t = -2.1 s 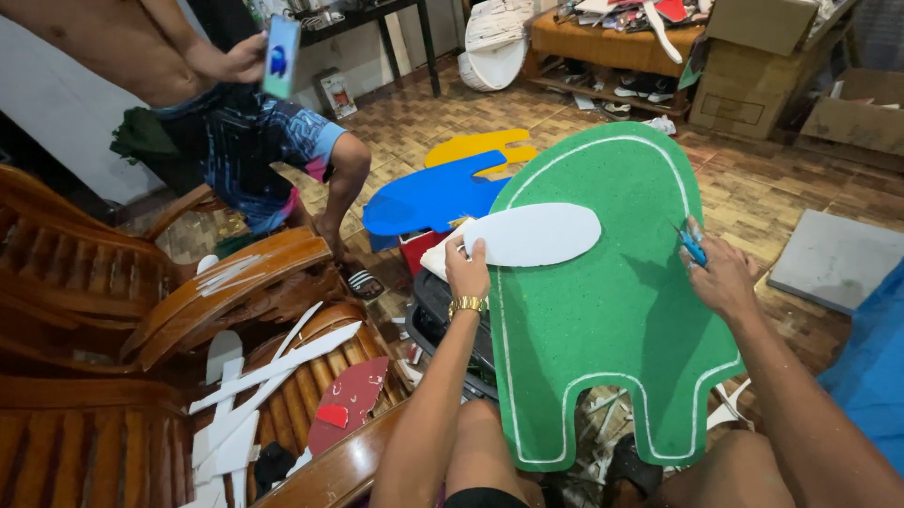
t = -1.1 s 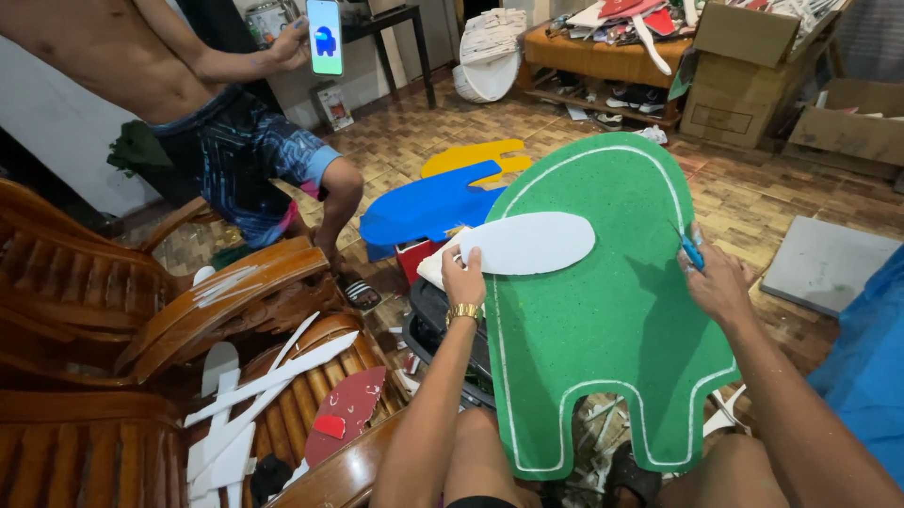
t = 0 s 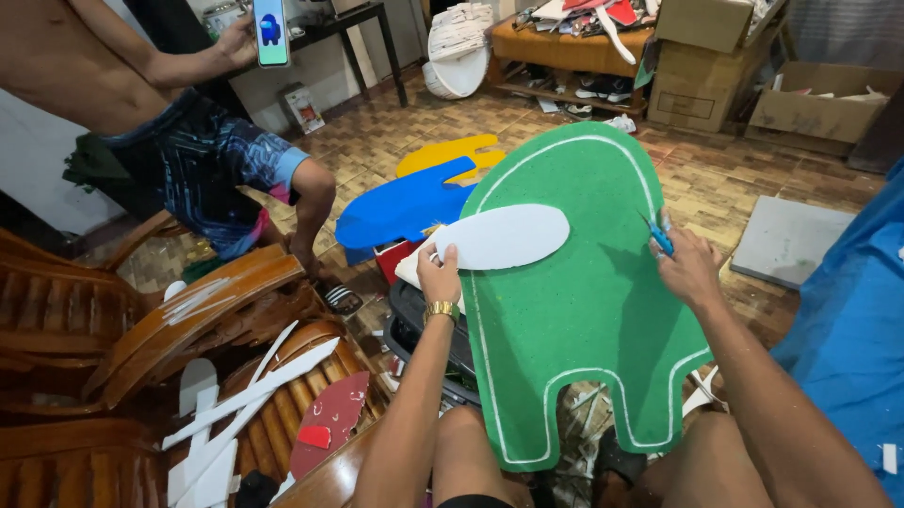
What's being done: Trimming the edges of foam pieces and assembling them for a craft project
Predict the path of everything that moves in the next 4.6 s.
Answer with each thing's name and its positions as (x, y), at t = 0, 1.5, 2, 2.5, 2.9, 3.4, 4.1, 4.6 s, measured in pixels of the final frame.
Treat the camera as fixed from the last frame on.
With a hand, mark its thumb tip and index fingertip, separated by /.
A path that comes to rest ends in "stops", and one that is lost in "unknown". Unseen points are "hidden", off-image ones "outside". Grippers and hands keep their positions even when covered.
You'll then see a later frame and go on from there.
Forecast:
large green foam character cutout: (576, 294) (818, 270) (688, 245) (609, 280) (592, 283) (563, 323) (568, 325) (577, 331)
blue utility knife: (660, 237) hidden (808, 181) (718, 214) (698, 218) (663, 246) outside hidden
white foam oval: hidden (559, 231) (580, 172) (536, 216) (528, 225) (503, 248) (499, 278) (522, 264)
left hand: (449, 245)/(435, 245) (571, 253)/(545, 253) (526, 182)/(531, 162) (499, 208)/(482, 193) (488, 220)/(456, 214) (458, 239)/(439, 230) (466, 272)/(447, 276) (495, 255)/(478, 257)
right hand: (653, 246)/(661, 228) outside (799, 200)/(805, 200) (703, 228)/(702, 212) (687, 231)/(691, 243) (658, 266)/(659, 254) outside unknown

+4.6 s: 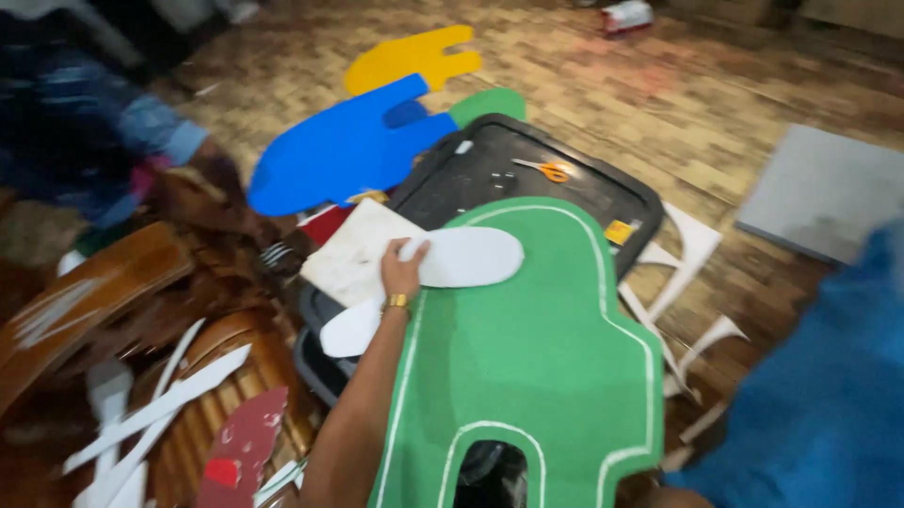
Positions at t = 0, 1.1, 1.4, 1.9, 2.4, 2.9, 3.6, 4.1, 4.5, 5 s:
large green foam character cutout: (520, 360) (549, 356) (549, 356) (549, 356) (549, 356) (549, 356) (567, 300) (563, 345) (560, 347) (568, 348)
blue utility knife: hidden (554, 224) (560, 220) (563, 229) (590, 213) (584, 223) (725, 237) (732, 278) (729, 278) (736, 273)
white foam oval: (460, 257) (490, 288) (492, 289) (481, 279) (399, 274) (353, 336) stops
white foam oval: hidden (484, 259) (487, 258) (493, 257) (519, 235) (499, 249) (460, 262) (443, 338) (448, 321) (451, 323)
left hand: (429, 242)/(411, 241) (425, 245)/(443, 242) (443, 263)/(441, 246) (444, 253)/(430, 250) (362, 256)/(354, 252) (464, 243)/(445, 239) (416, 233)/(397, 212) (403, 277)/(379, 258) (404, 273)/(380, 256) (403, 280)/(380, 264)

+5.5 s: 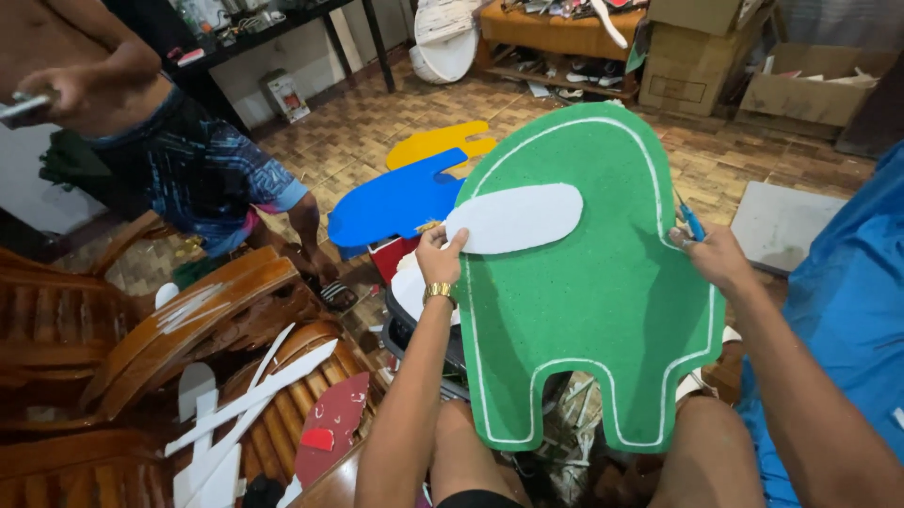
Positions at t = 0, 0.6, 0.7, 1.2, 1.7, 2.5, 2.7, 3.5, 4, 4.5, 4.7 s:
large green foam character cutout: (582, 275) (625, 306) (624, 308) (622, 304) (595, 312) (582, 310) (582, 310) (573, 271) (576, 274) (577, 308) (564, 325)
blue utility knife: (691, 222) (713, 238) (703, 245) (695, 251) (668, 256) (580, 231) (574, 236) (639, 210) (655, 223) (648, 249) (628, 267)
white foam oval: (410, 286) (410, 286) (410, 286) (444, 281) (436, 279) (524, 228) (529, 232) (524, 209) (521, 219) (519, 247) (511, 269)
white foam oval: (514, 219) (418, 226) (412, 246) (515, 325) stops
left hand: (465, 234)/(446, 228) (388, 267)/(381, 266) (389, 289)/(383, 289) (415, 285)/(385, 284) (420, 281)/(412, 281) (494, 242)/(473, 244) (495, 243)/(477, 239) (483, 234)/(469, 221) (479, 243)/(460, 226) (480, 269)/(462, 255) (476, 291)/(457, 279)
right hand: (675, 233)/(678, 248) (704, 258)/(711, 263) (697, 263)/(708, 273) (680, 266)/(676, 262) (663, 267)/(668, 274) (570, 244)/(579, 251) (565, 245)/(574, 248) (628, 212)/(633, 221) (643, 231)/(650, 216) (639, 259)/(641, 247) (625, 282)/(627, 267)

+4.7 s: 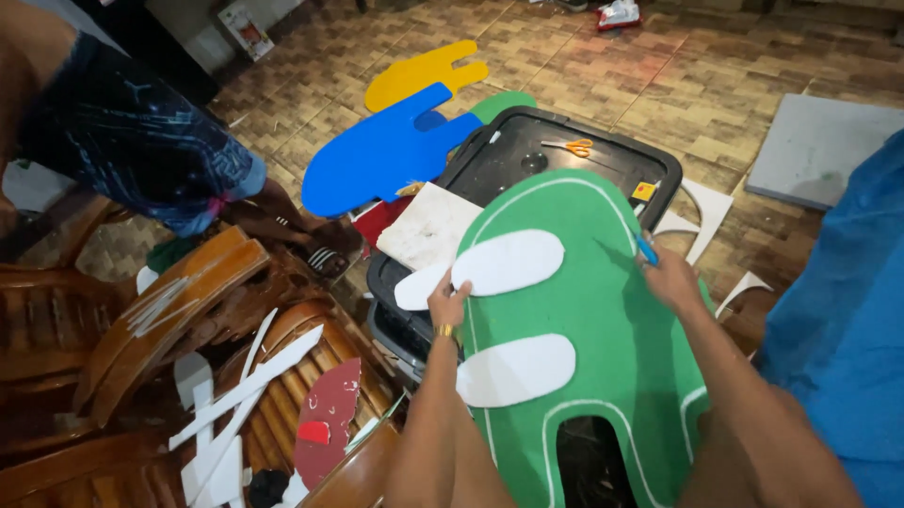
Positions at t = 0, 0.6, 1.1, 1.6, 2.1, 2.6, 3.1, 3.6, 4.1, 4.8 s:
large green foam character cutout: (572, 339) (558, 298) stops
blue utility knife: (646, 250) (563, 255) (571, 261) (581, 255) (580, 256) (586, 252) (570, 259) (596, 288) (573, 279) (608, 212)
white foam oval: (508, 262) (506, 268) (508, 267) (510, 264) (509, 265) (503, 254) (487, 258) (484, 235) (486, 237) (530, 257)
left hand: (471, 285)/(450, 270) (470, 294)/(452, 284) (476, 290)/(458, 279) (476, 291)/(456, 277) (475, 290)/(459, 283) (456, 278)/(440, 265) (483, 280)/(463, 272) (496, 269)/(478, 247) (499, 266)/(483, 247) (495, 278)/(492, 249)
right hand: (643, 269)/(644, 249) (545, 271)/(560, 272) (559, 275)/(563, 265) (561, 266)/(569, 254) (558, 269)/(568, 259) (563, 262)/(571, 255) (544, 271)/(552, 265) (587, 304)/(586, 294) (579, 290)/(580, 280) (585, 228)/(599, 228)

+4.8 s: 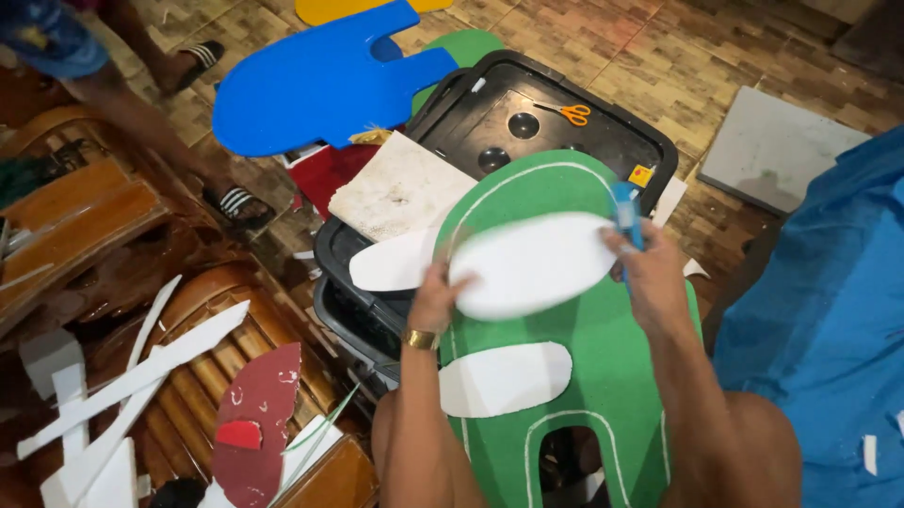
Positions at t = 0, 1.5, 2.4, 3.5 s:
blue utility knife: (627, 219) (529, 272) (519, 269) (625, 273)
white foam oval: (533, 264) (440, 234) (430, 236) (524, 235)
left hand: (485, 284)/(476, 241) (490, 249)/(469, 249) (484, 244)/(463, 249) (530, 286)/(513, 263)
right hand: (599, 235)/(612, 235) (540, 305)/(540, 272) (530, 298)/(532, 269) (598, 288)/(604, 283)

